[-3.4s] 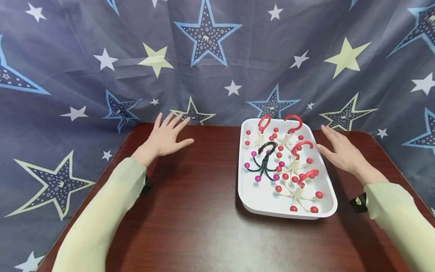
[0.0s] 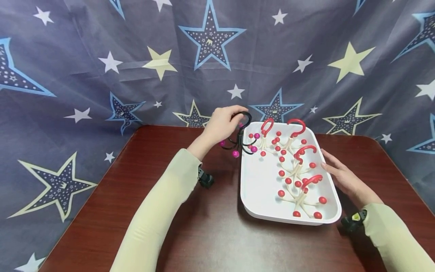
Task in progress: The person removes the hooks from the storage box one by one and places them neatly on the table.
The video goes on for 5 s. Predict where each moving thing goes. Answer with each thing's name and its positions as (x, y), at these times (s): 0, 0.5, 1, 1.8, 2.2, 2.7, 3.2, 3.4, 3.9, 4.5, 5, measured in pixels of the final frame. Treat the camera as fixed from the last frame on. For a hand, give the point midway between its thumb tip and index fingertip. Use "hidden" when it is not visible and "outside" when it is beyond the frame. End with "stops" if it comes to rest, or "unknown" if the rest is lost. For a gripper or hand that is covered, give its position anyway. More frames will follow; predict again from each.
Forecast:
black hook with pink balls: (240, 137) (224, 136) (220, 137) stops
red and cream hook: (302, 196) (302, 196) (302, 196) (302, 196) (302, 196) (302, 196) (302, 196) (302, 196) (301, 198) (297, 192) (280, 168)
left hand: (242, 112) (224, 113) (219, 117) (221, 115) (246, 118) (283, 147) (311, 178) (312, 179) (311, 181) (307, 167) (288, 142)

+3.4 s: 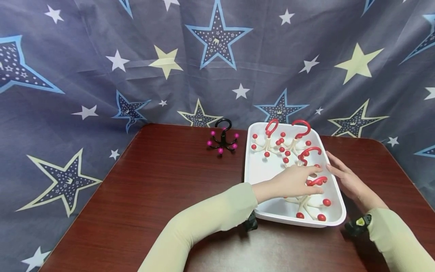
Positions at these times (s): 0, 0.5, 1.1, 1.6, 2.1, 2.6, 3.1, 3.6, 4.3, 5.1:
red and cream hook: (305, 198) (305, 199) (301, 193) (285, 168) (249, 146) (215, 135) (199, 134) (199, 137) stops
left hand: (317, 180) (316, 182) (313, 168) (294, 142) (252, 118) (215, 109) (199, 111) (199, 116) (198, 119) (218, 114)

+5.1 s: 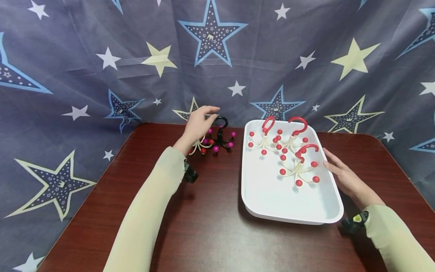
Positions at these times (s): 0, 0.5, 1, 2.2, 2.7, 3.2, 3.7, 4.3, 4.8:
red and cream hook: (299, 166) (299, 166) (299, 166) (299, 166) (293, 155) (266, 142) (239, 140) (224, 147) (219, 152)
left hand: (214, 112) (260, 123) (294, 140) (303, 146) (294, 131) (266, 119) (238, 118) (219, 125) (213, 132)

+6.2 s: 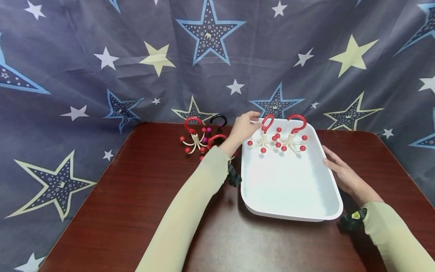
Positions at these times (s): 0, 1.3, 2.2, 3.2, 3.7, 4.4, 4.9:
red and cream hook: (264, 136) (264, 130) (220, 124) (183, 149) (182, 159) stops
left hand: (256, 118) (265, 110) (218, 99) (177, 127) (177, 140) (195, 128) (237, 120)

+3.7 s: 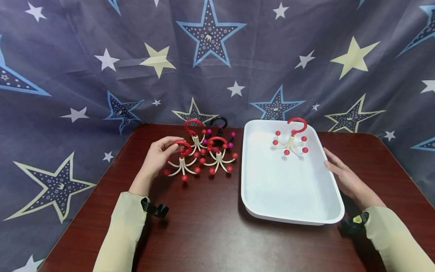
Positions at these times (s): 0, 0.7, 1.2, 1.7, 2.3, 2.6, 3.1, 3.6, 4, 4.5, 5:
red and cream hook: (291, 138) (291, 138) (291, 138) (291, 138) (291, 138) (292, 140) (291, 140) (284, 130) (266, 125) (233, 138) (215, 163)
left hand: (177, 142) (195, 130) (237, 122) (275, 123) (287, 121) (291, 123) (292, 122) (286, 109) (267, 103) (232, 113) (210, 141)

